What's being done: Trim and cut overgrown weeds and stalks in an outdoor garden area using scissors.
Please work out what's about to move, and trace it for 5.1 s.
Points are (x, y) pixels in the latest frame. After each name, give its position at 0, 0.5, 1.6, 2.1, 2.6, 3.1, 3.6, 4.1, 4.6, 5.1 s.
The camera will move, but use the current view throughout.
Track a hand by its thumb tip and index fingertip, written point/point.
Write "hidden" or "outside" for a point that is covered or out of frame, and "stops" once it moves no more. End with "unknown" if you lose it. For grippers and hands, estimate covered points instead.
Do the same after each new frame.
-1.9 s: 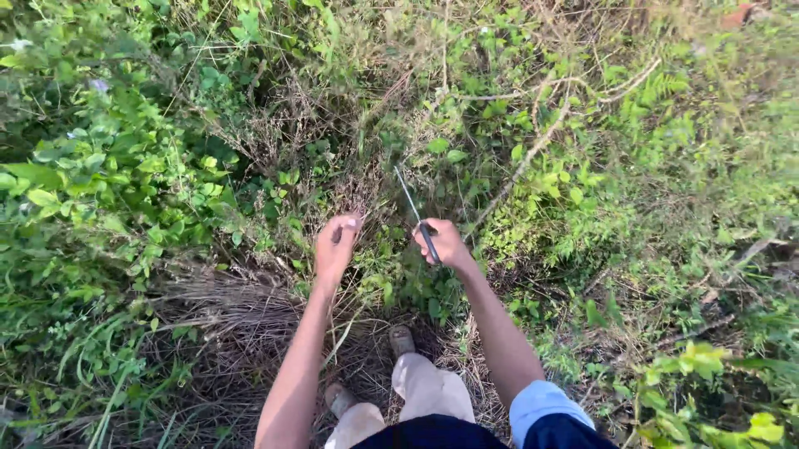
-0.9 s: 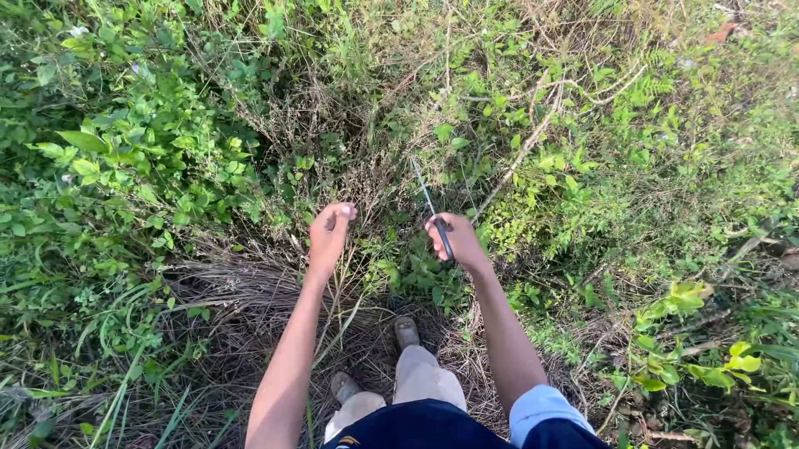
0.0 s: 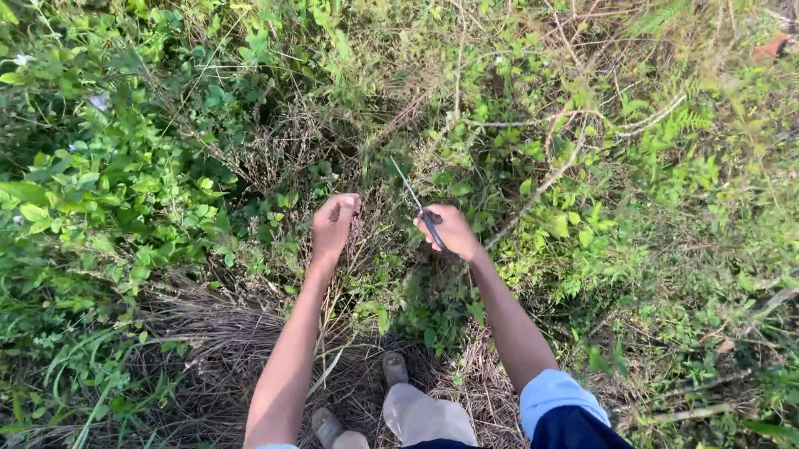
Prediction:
black-handled scissors: (421, 208) (418, 153) (407, 191) (427, 237) (460, 209) (454, 156) (430, 126) (441, 150) (422, 119) (395, 214)
left hand: (352, 201)/(359, 196) (350, 156)/(357, 150) (347, 186)/(352, 181) (347, 217)/(353, 211) (381, 163)/(384, 158) (402, 105)/(405, 95) (404, 110)/(407, 106) (391, 121)/(396, 118) (368, 146)/(374, 145) (327, 248)/(329, 241)
right hand: (413, 223)/(418, 220) (407, 161)/(412, 166) (400, 203)/(403, 206) (421, 243)/(420, 248) (448, 225)/(455, 214) (445, 166)/(453, 163) (423, 139)/(432, 140) (435, 171)/(444, 166) (426, 132)/(425, 131) (390, 231)/(392, 229)

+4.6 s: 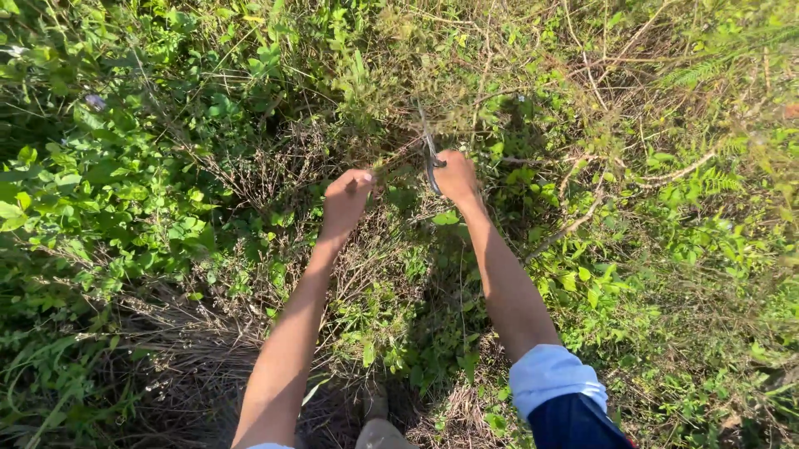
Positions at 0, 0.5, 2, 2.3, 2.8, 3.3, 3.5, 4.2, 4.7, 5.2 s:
black-handled scissors: (429, 150) (386, 256) outside outside hidden hidden hidden hidden hidden hidden
left hand: (366, 175)/(374, 175) (305, 288)/(309, 278) outside outside unknown
right hand: (432, 164)/(431, 163) (377, 276)/(381, 271) outside outside unknown

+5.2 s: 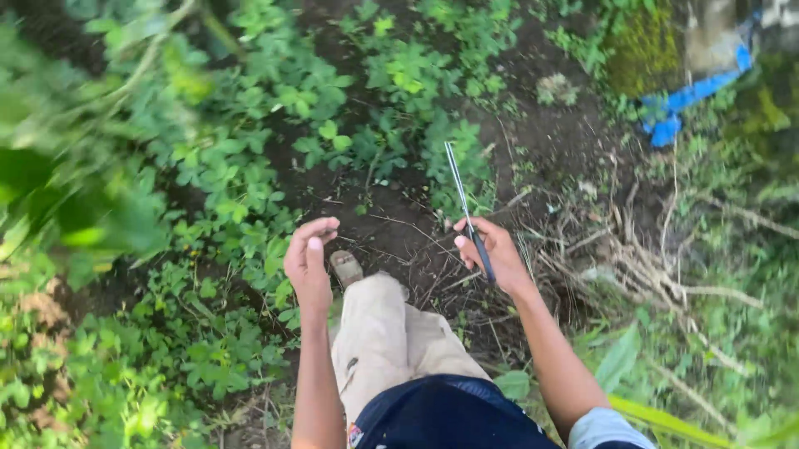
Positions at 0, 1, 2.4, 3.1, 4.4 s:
black-handled scissors: (467, 217) (689, 220) outside outside outside
left hand: (314, 236)/(327, 222) (660, 97)/(673, 103) outside outside outside
right hand: (457, 242)/(457, 227) (671, 218)/(670, 213) outside outside outside

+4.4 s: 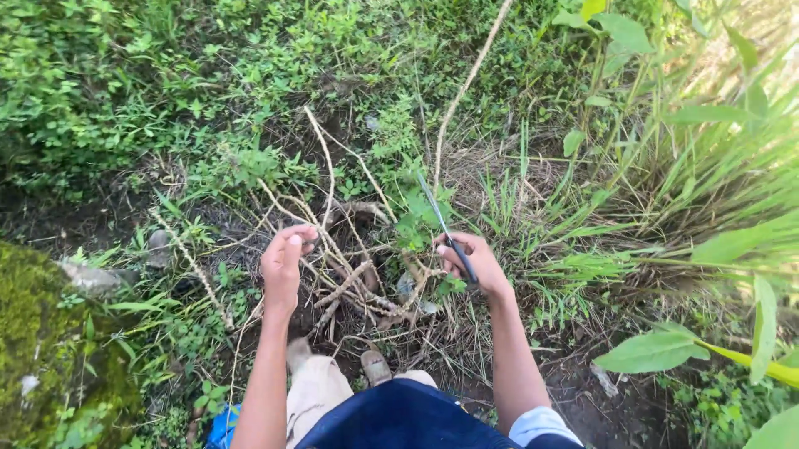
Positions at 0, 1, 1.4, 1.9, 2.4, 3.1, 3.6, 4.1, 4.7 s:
black-handled scissors: (447, 234) (386, 162) (376, 164) (385, 162) (381, 175) (404, 129) (475, 75) (478, 51) (473, 14)
left hand: (298, 237)/(312, 229) (259, 75)/(274, 77) (262, 68)/(276, 70) (282, 68)/(296, 69) (289, 78)/(299, 77) (322, 55)/(333, 57) (399, 3)/(410, 8) outside outside
right hand: (440, 249)/(437, 237) (372, 173)/(378, 165) (361, 172)/(368, 167) (368, 171)/(376, 163) (364, 182)/(370, 174) (388, 139)/(397, 132) (459, 86)/(464, 83) (463, 61)/(471, 60) (456, 19)/(466, 19)

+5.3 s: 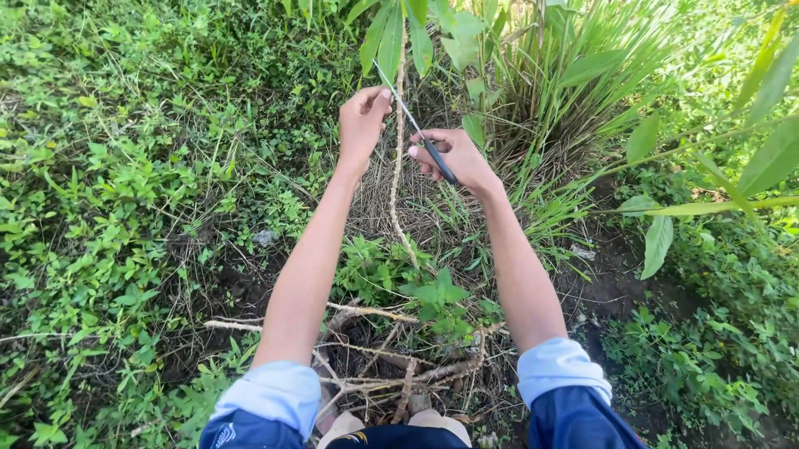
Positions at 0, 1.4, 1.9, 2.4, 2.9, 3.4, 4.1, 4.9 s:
black-handled scissors: (419, 132) (409, 151) (427, 169) (444, 168) (437, 146) (434, 119) (420, 138) (404, 201)
green cassava leaflet: (388, 60) (371, 132) (365, 167) hidden hidden hidden hidden hidden
green cassava leaflet: hidden hidden hidden hidden (395, 35) (395, 35) (386, 81) (347, 185)
left hand: (387, 93)/(391, 91) (368, 149)/(373, 149) (353, 165)/(357, 163) (363, 144)/(368, 142) (368, 122)/(373, 120) (384, 71)/(387, 65) (381, 112)/(388, 111) (347, 204)/(351, 198)
right hand: (412, 153)/(412, 142) (403, 166)/(403, 163) (421, 188)/(419, 182) (436, 186)/(436, 181) (429, 164)/(430, 159) (426, 138)/(427, 130) (410, 155)/(412, 146) (396, 224)/(394, 214)

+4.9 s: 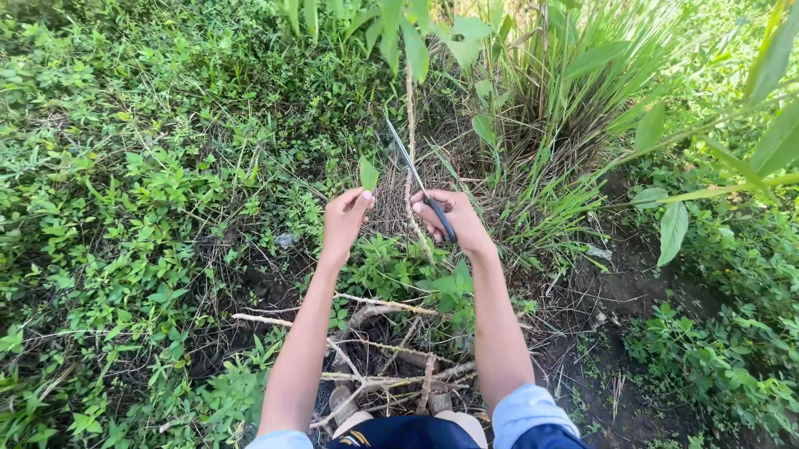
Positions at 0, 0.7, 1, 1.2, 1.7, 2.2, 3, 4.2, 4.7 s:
black-handled scissors: (422, 188) (453, 217) (461, 214) (465, 208) (465, 173) (469, 154) (470, 157) (439, 228) (445, 230)
green cassava leaflet: hidden hidden hidden hidden hidden (430, 51) (416, 79) (369, 213) hidden
left hand: (368, 195)/(371, 190) (363, 211)/(370, 200) (373, 207)/(380, 198) (383, 197)/(390, 189) (406, 155)/(412, 148) (429, 98)/(429, 97) (417, 100)/(423, 104) (365, 224)/(363, 217) (369, 229)/(369, 221)
right hand: (415, 210)/(413, 202) (440, 232)/(442, 221) (449, 228)/(450, 216) (453, 221)/(454, 210) (456, 187)/(457, 179) (460, 170)/(460, 165) (462, 174)/(461, 166) (432, 245)/(427, 237) (438, 247)/(432, 239)

